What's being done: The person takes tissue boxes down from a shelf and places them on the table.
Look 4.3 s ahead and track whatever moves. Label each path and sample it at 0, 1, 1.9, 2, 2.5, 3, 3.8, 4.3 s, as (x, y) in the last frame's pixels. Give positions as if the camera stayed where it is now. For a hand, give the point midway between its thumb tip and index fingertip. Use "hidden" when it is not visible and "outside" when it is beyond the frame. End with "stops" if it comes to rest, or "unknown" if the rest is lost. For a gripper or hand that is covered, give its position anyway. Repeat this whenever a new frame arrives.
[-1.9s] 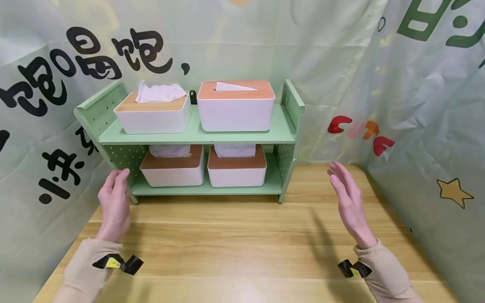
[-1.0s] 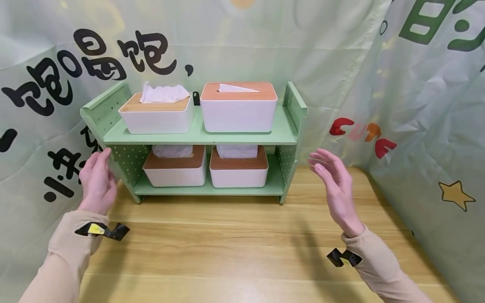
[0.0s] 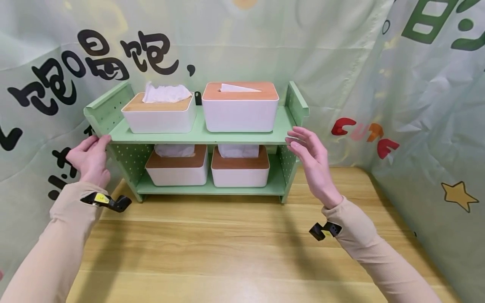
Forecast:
right hand: (297, 135) (281, 115) (271, 100) (271, 99) (267, 94) (265, 92) (266, 89) (269, 89)

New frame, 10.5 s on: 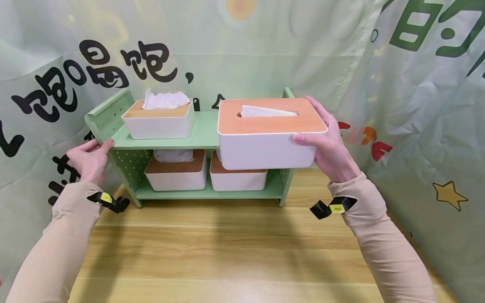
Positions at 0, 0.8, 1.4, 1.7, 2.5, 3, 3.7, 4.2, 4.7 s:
white tissue box with wooden lid and flat tissue: (271, 133) (284, 156) (299, 172) (313, 181) (339, 192) (338, 197) (328, 197) (323, 197) (321, 193)
right hand: (302, 114) (315, 142) (329, 160) (341, 171) (368, 186) (364, 190) (351, 190) (346, 188) (344, 189)

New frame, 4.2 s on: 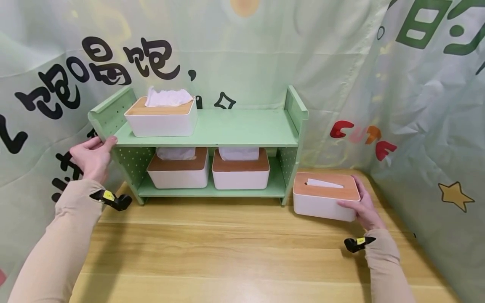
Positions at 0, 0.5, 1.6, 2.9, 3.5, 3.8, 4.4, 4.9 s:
white tissue box with wooden lid and flat tissue: (326, 196) (324, 192) (323, 188) stops
right hand: (349, 188) (348, 188) (346, 180) (343, 175) (351, 175) (365, 172) (366, 162) (354, 154)

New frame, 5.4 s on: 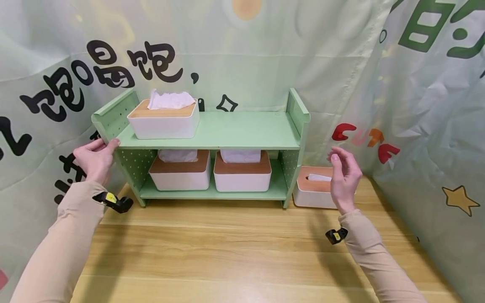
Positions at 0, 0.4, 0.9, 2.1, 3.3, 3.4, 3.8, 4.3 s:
right hand: (337, 151) (312, 155) (283, 150) (219, 120) (198, 102) (196, 102) (192, 107) (193, 107)

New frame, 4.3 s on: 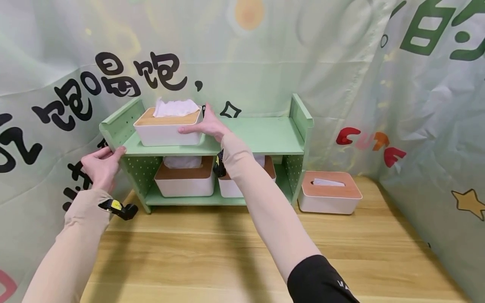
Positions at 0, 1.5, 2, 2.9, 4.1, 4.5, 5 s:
white tissue box with wooden lid and crumpled tissue: (169, 126) (175, 130) (184, 134) (189, 137) (194, 138) (196, 139) (199, 140)
right hand: (197, 114) (200, 119) (210, 123) (212, 126) (218, 124) (221, 122) (224, 122)

